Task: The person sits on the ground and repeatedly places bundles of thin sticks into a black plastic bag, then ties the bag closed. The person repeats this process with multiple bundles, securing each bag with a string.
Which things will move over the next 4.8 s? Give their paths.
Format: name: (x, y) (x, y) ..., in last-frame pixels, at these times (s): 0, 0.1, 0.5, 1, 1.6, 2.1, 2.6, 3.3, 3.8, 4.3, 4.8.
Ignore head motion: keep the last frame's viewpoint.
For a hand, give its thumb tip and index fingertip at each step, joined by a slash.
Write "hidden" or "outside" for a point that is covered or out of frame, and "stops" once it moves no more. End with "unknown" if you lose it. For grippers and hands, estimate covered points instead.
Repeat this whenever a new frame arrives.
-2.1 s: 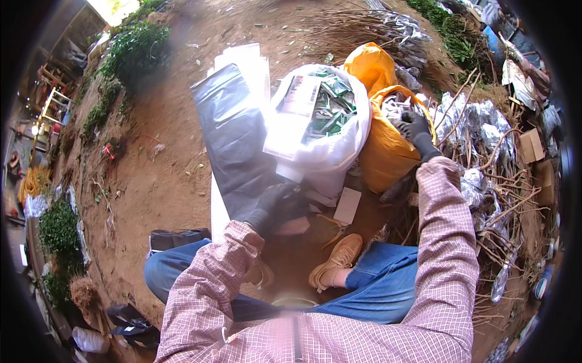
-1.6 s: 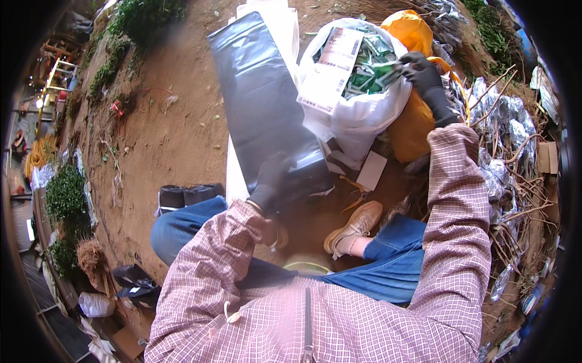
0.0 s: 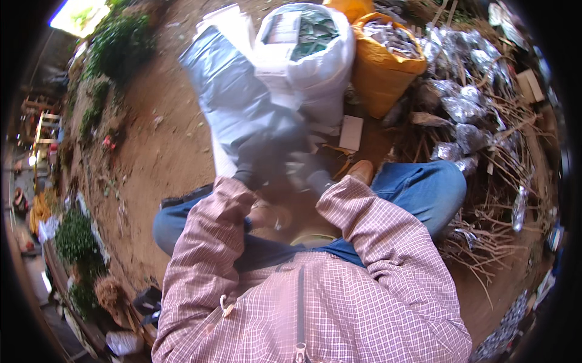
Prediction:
black plastic mailer bag: (246, 109) (242, 105) (273, 119) (283, 140) (280, 153) (286, 150) (302, 141) (261, 112) (258, 92) (257, 88) (262, 89)
bundle of sticks with wrapped roots: hidden hidden (466, 227) (459, 233) (451, 177) (423, 219) (386, 232) (363, 171) (384, 114) (396, 103) (430, 121)
yellow-handled pruning shears: (344, 162) hidden hidden hidden hidden hidden hidden hidden hidden (358, 191) (376, 265)
left hand: (271, 141)/(270, 137) (270, 151)/(272, 146) (226, 102)/(228, 95) (248, 114)/(250, 119) (284, 125)/(286, 123) (285, 134)/(293, 131) (327, 186)/(345, 180) (321, 150)/(329, 135) (343, 119)/(336, 104) (346, 110)/(345, 100) (366, 121)/(367, 114)
right hand: (295, 154)/(286, 153) (272, 156)/(273, 152) (299, 139)/(295, 128) (461, 223)/(461, 212) (458, 188)/(458, 167) (354, 195)/(357, 162) (412, 258)/(407, 254) (362, 123)/(354, 132) (333, 157)/(336, 153) (386, 191)/(378, 177) (358, 265)/(363, 238)

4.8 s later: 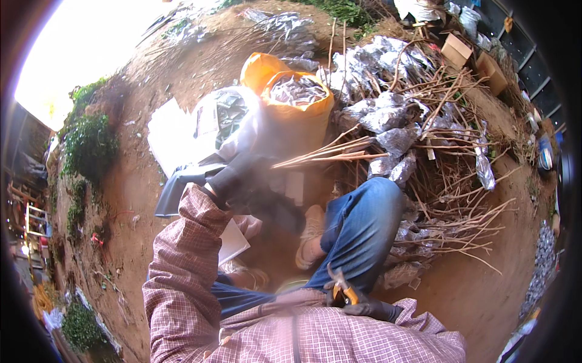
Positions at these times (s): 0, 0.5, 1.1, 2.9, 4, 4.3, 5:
black plastic mailer bag: (195, 180) (209, 174) (215, 180) (216, 195) (183, 184) (172, 147) (155, 128)
bundle of sticks with wrapped roots: (309, 158) (325, 149) (322, 178) hidden (193, 174) hidden hidden
yellow-handled pruning shears: (342, 290) (373, 179) (389, 169) (323, 183) stops
left hand: (280, 177)/(282, 171) (290, 174)/(295, 167) (296, 190)/(303, 181) (261, 260)/(257, 241) (182, 208)/(171, 204) (161, 184)/(148, 182) (109, 131)/(107, 118)
right hand: (330, 296)/(325, 272) (360, 184)/(377, 151) (375, 163)/(380, 165) (269, 237)/(271, 225) (208, 202)/(201, 195) (232, 176)/(222, 180) (205, 110)/(205, 98)

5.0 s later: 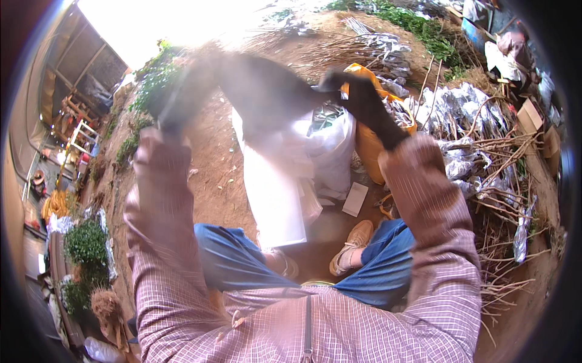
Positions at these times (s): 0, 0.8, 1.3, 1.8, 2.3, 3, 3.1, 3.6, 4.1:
black plastic mailer bag: (264, 95) (305, 184) (310, 181) (311, 193) (288, 220) (293, 218) (292, 213) stops
left hand: (227, 80)/(229, 68) (312, 244)/(315, 234) (321, 242)/(317, 228) (304, 244)/(300, 233) (245, 260)/(230, 239) (300, 292)/(311, 279) (301, 299)/(317, 290) (300, 152)/(297, 150) (305, 147)/(313, 144)
right hand: (322, 98)/(324, 88) (368, 226)/(367, 213) (322, 252)/(327, 237) (465, 206)/(465, 200) (352, 243)/(352, 233) (343, 275)/(344, 271) (340, 276)/(340, 274) (319, 153)/(321, 136) (325, 153)/(324, 147)

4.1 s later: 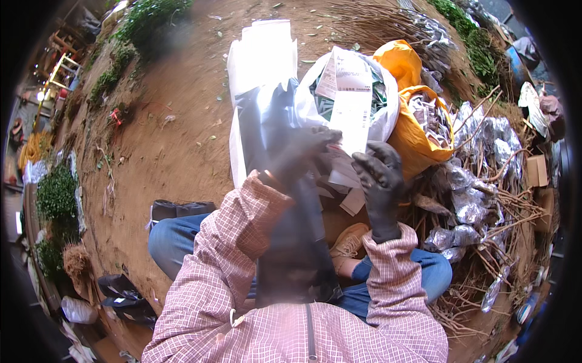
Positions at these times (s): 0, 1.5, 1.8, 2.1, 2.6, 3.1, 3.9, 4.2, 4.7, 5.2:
black plastic mailer bag: (291, 209) (253, 150) (252, 144) (145, 173) (120, 294) (122, 288) stops
white shipping label: (344, 154) (268, 166) (272, 109) (115, 127) (105, 289) (117, 293) stops
strip of shipping labels: (350, 95) (326, 132) stops
white plastic string: hidden hidden (182, 233) (182, 233) (182, 233) (182, 233) (182, 233) (182, 233) (206, 226) (190, 228)
left hand: (327, 138)/(336, 134) (192, 191)/(221, 177) (223, 265)/(210, 213) (237, 280)/(225, 259) (118, 284)/(116, 280) (286, 219)/(294, 191) (224, 229)/(218, 212) (166, 243)/(167, 245) (203, 225)/(197, 218) (192, 230)/(190, 232)
right hand: (358, 165)/(360, 157) (265, 291)/(256, 263) (269, 255)/(272, 247) (163, 282)/(144, 263) (313, 222)/(301, 213) (429, 171)/(426, 162) (430, 114)/(437, 101) (404, 136)/(410, 116) (368, 183)/(365, 167) (255, 206)/(247, 202)

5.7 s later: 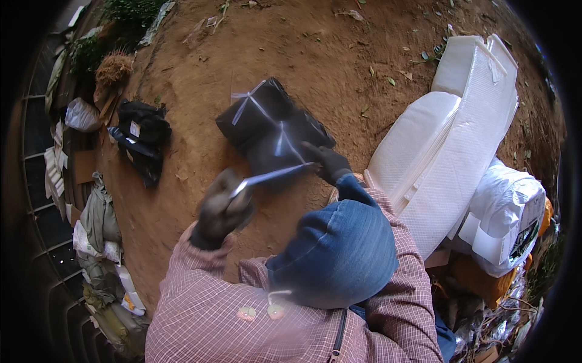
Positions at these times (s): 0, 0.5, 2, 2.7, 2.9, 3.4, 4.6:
stack of black plastic bags: (289, 152) (289, 152) (291, 148) (292, 161) (267, 154) hidden (491, 140)
white plastic string: (282, 168) (306, 105) (390, 99) stops
left hand: (232, 186)/(231, 187) (228, 163)/(227, 151) (299, 179)/(294, 146) (286, 182)/(287, 170) (235, 149)/(246, 145) unknown
right hand: (313, 164)/(305, 147) (320, 124)/(309, 116) (356, 175)/(351, 172) (384, 175)/(380, 168) (408, 172)/(409, 152) unknown

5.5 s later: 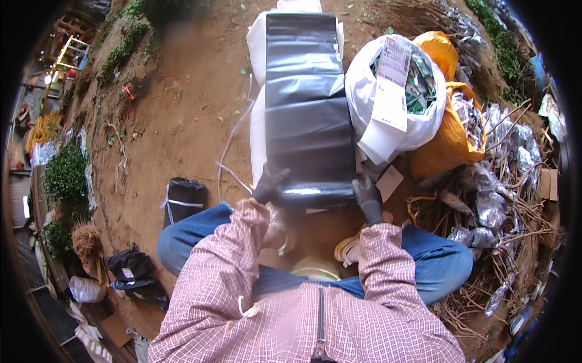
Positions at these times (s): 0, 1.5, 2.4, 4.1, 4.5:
stack of black plastic bags: (307, 113) (313, 92) stops
black plastic mailer bag: (307, 109) (306, 108) (313, 115) (347, 192) (341, 198)
bundle of sticks with wrapped roots: hidden hidden hidden (415, 296) (428, 294)
small green and white sachets: hidden (425, 97) (318, 196) hidden hidden
left hand: (289, 166)/(275, 160) (314, 132)/(317, 113) (320, 165)/(313, 165) (349, 210)/(359, 196) (359, 211)/(362, 203)
right hand: (351, 178)/(358, 170) (424, 102)/(428, 97) (348, 166)/(339, 160) (432, 321)/(436, 313) (393, 279)/(417, 259)

